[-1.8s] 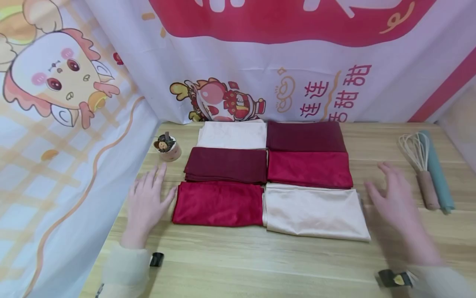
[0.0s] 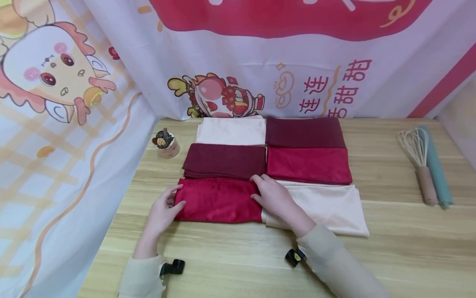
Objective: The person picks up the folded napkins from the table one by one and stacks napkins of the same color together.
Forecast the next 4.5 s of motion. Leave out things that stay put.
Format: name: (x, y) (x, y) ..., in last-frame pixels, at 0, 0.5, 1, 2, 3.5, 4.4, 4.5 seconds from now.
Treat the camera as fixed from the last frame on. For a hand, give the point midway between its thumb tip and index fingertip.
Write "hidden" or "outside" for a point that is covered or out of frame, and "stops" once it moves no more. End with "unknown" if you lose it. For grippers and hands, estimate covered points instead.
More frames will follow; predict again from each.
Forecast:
bright red satin napkin: (219, 200) (217, 201) (213, 203) (243, 168) (317, 161) stops
left hand: (181, 192) (182, 194) (177, 195) (200, 158) (262, 165) (265, 199) (266, 200)
right hand: (248, 188) (240, 189) (237, 190) (272, 155) (347, 161) (348, 201) (346, 203)

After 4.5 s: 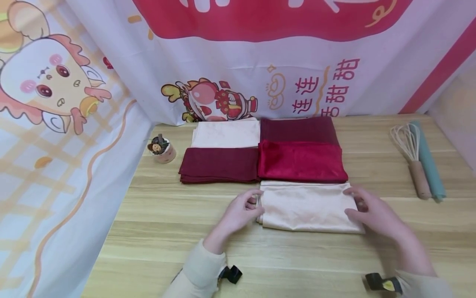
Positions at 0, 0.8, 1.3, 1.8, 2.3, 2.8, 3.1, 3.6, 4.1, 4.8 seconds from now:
cream satin napkin: (309, 207) (305, 207) (298, 209) (272, 176) (239, 123) (227, 123) (223, 129) (223, 133) stops
left hand: (260, 200) (262, 203) (253, 204) (225, 172) (200, 119) (195, 118) (192, 124) (188, 123) (187, 137) (183, 165)
right hand: (339, 200) (334, 206) (329, 205) (307, 173) (275, 120) (255, 121) (248, 126) (247, 125) (238, 147) (241, 174)

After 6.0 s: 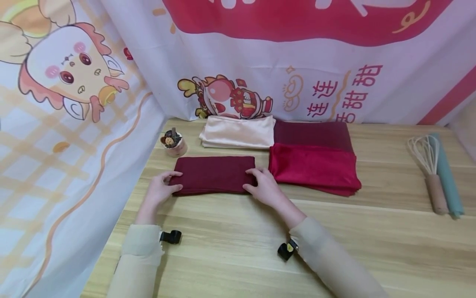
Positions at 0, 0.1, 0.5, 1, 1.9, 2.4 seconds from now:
dark maroon napkin: (214, 175) (214, 175) (214, 175) (214, 175) (282, 119) (319, 126)
left hand: (178, 180) (178, 179) (180, 180) (181, 174) (242, 117) (286, 121)
right hand: (241, 178) (241, 178) (240, 178) (242, 175) (316, 123) (350, 127)

